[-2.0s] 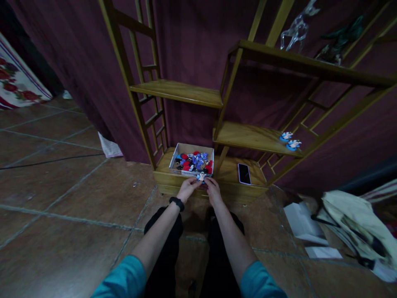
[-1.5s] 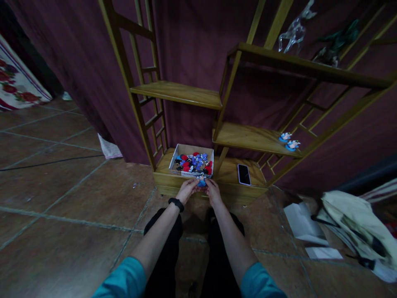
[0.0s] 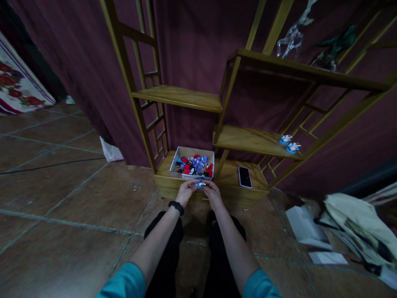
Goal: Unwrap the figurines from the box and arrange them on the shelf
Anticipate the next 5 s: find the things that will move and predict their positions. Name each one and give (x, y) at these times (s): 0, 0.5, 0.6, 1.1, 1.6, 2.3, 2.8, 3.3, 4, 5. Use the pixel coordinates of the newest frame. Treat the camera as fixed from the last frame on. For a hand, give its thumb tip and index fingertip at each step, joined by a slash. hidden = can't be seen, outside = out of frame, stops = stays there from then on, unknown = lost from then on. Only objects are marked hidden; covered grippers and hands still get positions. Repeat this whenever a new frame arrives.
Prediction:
white figurine on blue base: (200, 185) (200, 184) (200, 183) (200, 181) (203, 184) (204, 185) (210, 183) (234, 145) (228, 133) (226, 136)
left hand: (199, 187)/(200, 182) (200, 187)/(199, 181) (200, 186)/(199, 181) (203, 189)/(204, 183) (205, 191)/(205, 187) (205, 193)/(205, 185) (204, 191)/(204, 180) stops
right hand: (204, 186)/(204, 182) (203, 186)/(204, 182) (204, 185)/(204, 182) (205, 184)/(204, 183) (204, 186)/(204, 183) (205, 187)/(206, 183) (210, 184)/(212, 180) (234, 146)/(237, 141) (226, 133)/(230, 130) (225, 136)/(227, 133)

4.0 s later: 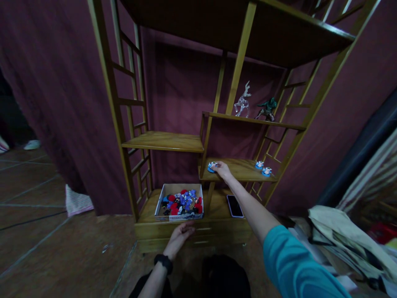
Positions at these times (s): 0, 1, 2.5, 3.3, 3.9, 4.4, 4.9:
left hand: (195, 230)/(195, 224) (196, 230)/(197, 225) (190, 231)/(190, 230) (182, 225)/(182, 225) (169, 213)/(168, 210) (167, 213)/(166, 209) (163, 209)/(162, 206)
right hand: (211, 167)/(213, 164) (210, 170)/(212, 167) (213, 170)/(214, 165) (208, 217)/(207, 212) (195, 209)/(192, 206) (197, 197)/(194, 194) (191, 194)/(189, 192)

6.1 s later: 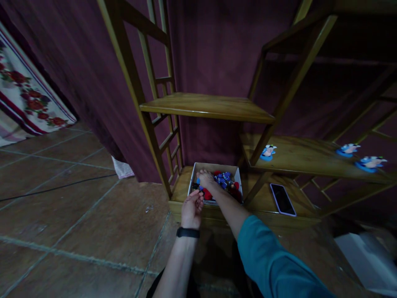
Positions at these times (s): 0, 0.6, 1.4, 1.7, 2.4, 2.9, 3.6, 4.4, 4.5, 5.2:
round blue figurine base: (198, 180) (215, 198) (201, 196) (192, 194) (192, 193) (195, 193) (192, 192) (193, 191) (194, 191) (203, 193)
small white and dark figurine: hidden hidden hidden hidden hidden hidden hidden (216, 188) (221, 189) (227, 198)
left hand: (199, 196)/(198, 191) (210, 195)/(212, 196) (202, 196)/(199, 194) (192, 194)/(190, 193) (192, 193)/(191, 191) (195, 193)/(193, 192) (192, 192)/(190, 191) (194, 192)/(192, 190) (194, 192)/(192, 190) (203, 194)/(201, 192)
right hand: (201, 179)/(198, 178) (219, 200)/(215, 197) (226, 193)/(220, 191) (226, 200)/(219, 201) (227, 194)/(223, 197) (216, 197)/(213, 199) (229, 187)/(224, 184) (216, 192)/(217, 190) (221, 192)/(222, 190) (228, 197)/(226, 191)

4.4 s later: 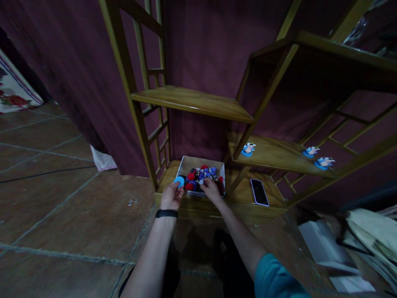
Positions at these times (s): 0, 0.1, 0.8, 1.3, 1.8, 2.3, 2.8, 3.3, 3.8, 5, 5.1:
round blue figurine base: (179, 182) (180, 182) (188, 184) (197, 187) (198, 186) (201, 188) (201, 188) (201, 188) stops
small white and dark figurine: (202, 181) (206, 182) (210, 190) (206, 190) (208, 186) (207, 185) stops
left hand: (180, 184)/(178, 182) (180, 184)/(178, 182) (188, 186)/(186, 184) (198, 188)/(196, 185) (201, 188)/(198, 187) (204, 189)/(201, 188) (203, 188)/(199, 187) stops
right hand: (201, 185)/(202, 183) (206, 184)/(206, 183) (211, 188)/(210, 183) (207, 187)/(205, 186) (211, 180)/(208, 187) (208, 182)/(205, 185) (207, 182)/(205, 183) (206, 184)/(205, 181) (207, 188)/(204, 180) stops

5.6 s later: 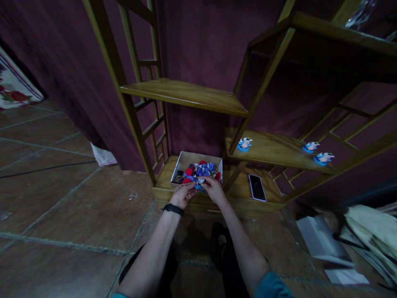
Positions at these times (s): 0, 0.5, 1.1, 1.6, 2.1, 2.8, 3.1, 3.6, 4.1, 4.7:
left hand: (197, 183)/(194, 183) (198, 183)/(195, 184) (195, 184)/(193, 185) (196, 183)/(193, 181) (200, 186)/(196, 182) (200, 190)/(202, 182) (199, 190)/(201, 181) (198, 192)/(200, 186) (197, 192)/(199, 184) (203, 189)/(200, 182)

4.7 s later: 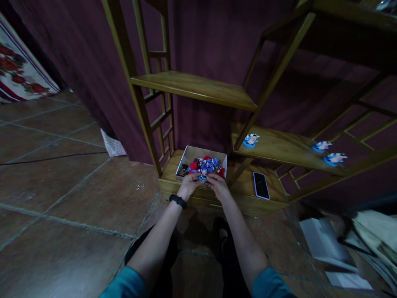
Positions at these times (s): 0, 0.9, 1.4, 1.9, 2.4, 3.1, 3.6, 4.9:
small white and dark figurine: (203, 173) (204, 173) (206, 175) (206, 178) (207, 181) (208, 184) (208, 186) (204, 173)
left hand: (207, 182)/(204, 175) (207, 182)/(204, 175) (208, 180)/(206, 175) (206, 181)/(205, 176) (203, 182)/(210, 176) (202, 185)/(211, 180) (200, 188)/(211, 182) (202, 176)/(202, 175)

